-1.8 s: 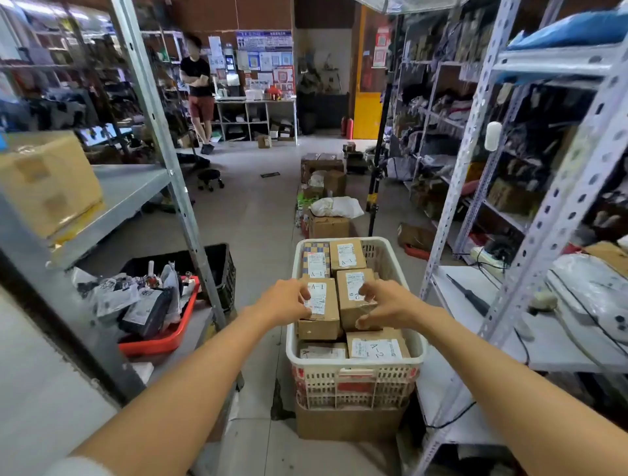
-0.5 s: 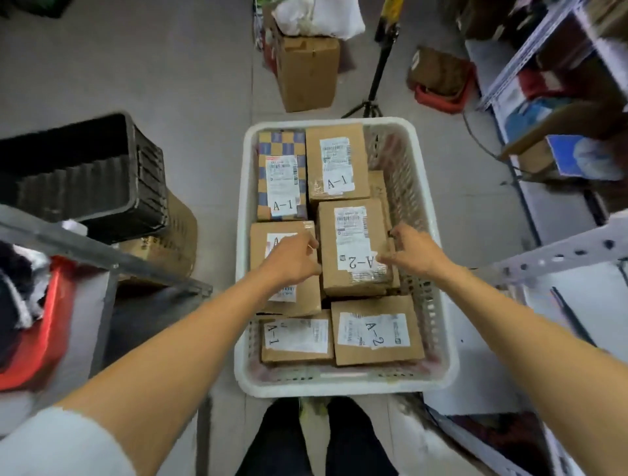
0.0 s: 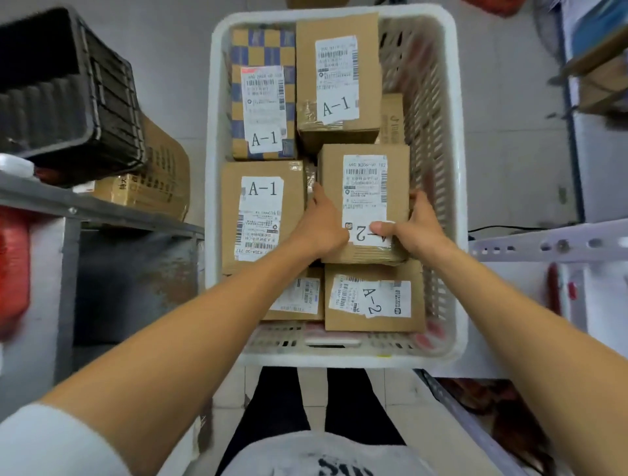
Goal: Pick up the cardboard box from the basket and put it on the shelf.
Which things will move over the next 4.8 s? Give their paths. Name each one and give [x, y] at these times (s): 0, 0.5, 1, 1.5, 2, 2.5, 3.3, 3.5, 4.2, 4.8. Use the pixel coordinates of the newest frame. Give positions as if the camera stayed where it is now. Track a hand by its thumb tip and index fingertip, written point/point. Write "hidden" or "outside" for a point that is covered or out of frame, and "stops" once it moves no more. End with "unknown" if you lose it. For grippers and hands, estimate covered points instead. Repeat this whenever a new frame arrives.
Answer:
brown cardboard box labeled A-2: [364, 202] [381, 191] [367, 195] outside outside hidden hidden hidden hidden outside
left hand: [352, 234]/[323, 184] [376, 251]/[323, 160] [313, 295]/[264, 80] outside unknown
right hand: [370, 229]/[399, 195] [389, 223]/[431, 162] [366, 281]/[486, 163] outside unknown

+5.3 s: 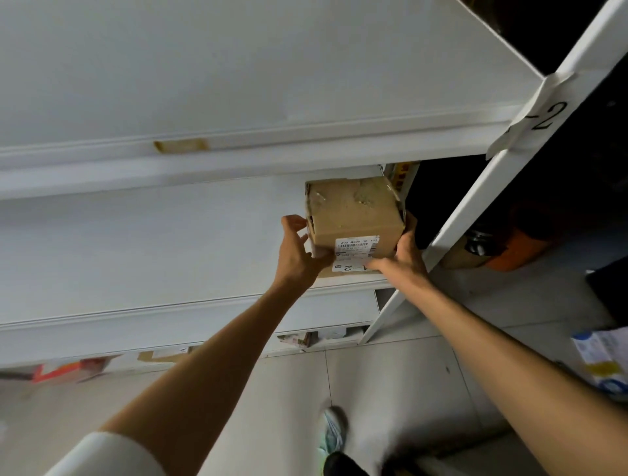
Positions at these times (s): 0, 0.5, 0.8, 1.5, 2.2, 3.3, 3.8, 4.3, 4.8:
brown cardboard box labeled A-2: [354, 224] [352, 239] stops
left hand: [336, 254]/[307, 224] [301, 294]/[280, 252] [183, 404]/[161, 355] unknown
right hand: [362, 263]/[387, 221] [365, 302]/[384, 259] [272, 385]/[269, 324] unknown

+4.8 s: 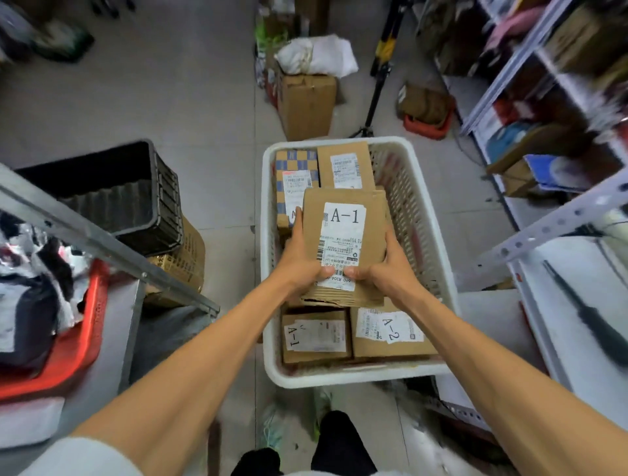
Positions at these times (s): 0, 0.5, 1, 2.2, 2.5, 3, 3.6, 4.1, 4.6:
brown cardboard box labeled A-1: [342, 245] [435, 286] outside hidden hidden hidden hidden hidden hidden
left hand: [335, 276]/[303, 208] [400, 327]/[384, 189] outside unknown
right hand: [343, 278]/[368, 225] [427, 347]/[550, 247] outside unknown

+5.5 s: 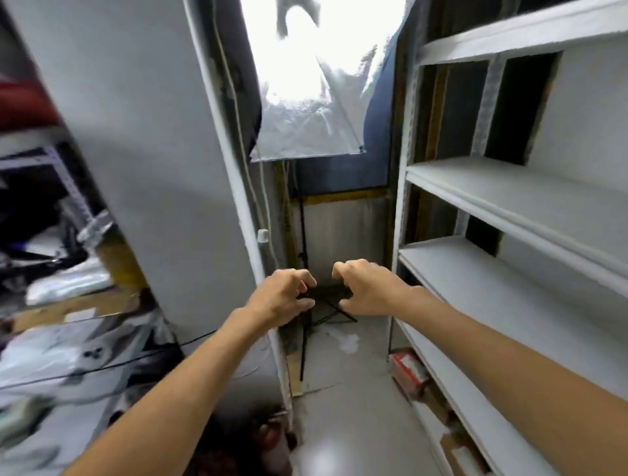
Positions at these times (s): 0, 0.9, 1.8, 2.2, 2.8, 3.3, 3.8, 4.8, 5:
left hand: [315, 302]/[315, 285] outside outside outside outside outside unknown
right hand: [338, 299]/[335, 274] outside outside outside outside outside outside outside outside

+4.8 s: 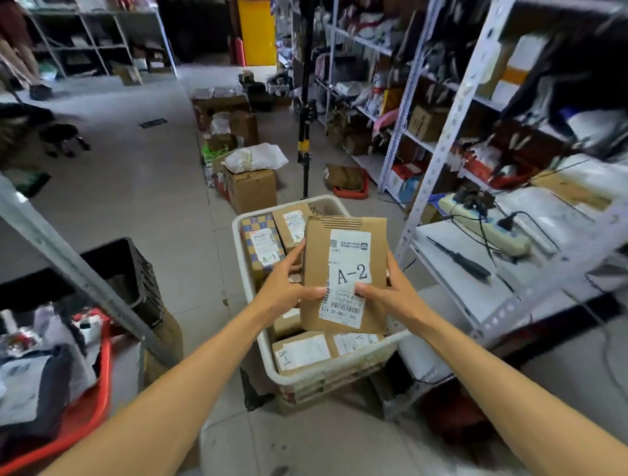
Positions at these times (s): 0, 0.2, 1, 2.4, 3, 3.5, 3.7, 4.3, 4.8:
brown cardboard box with A-2 sticker: [344, 275] [384, 323] outside hidden hidden hidden hidden hidden hidden
left hand: [333, 290]/[308, 238] [366, 336]/[340, 274] outside unknown
right hand: [354, 288]/[372, 243] [394, 340]/[414, 290] outside unknown

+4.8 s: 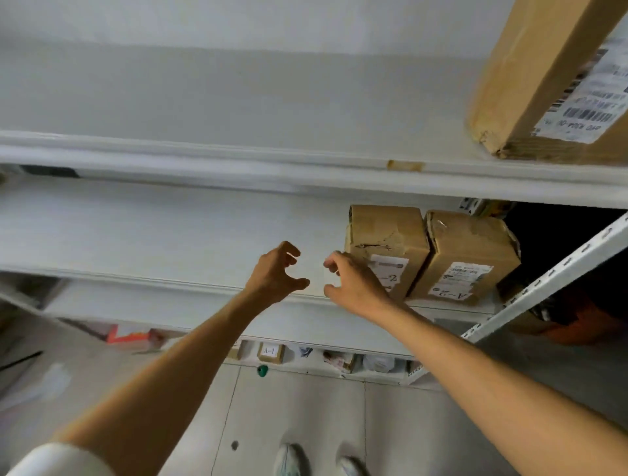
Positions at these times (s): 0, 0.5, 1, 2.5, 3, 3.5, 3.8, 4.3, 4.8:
left hand: [311, 281]/[298, 253] outside unknown
right hand: [324, 284]/[324, 263] [121, 434]/[102, 416] unknown

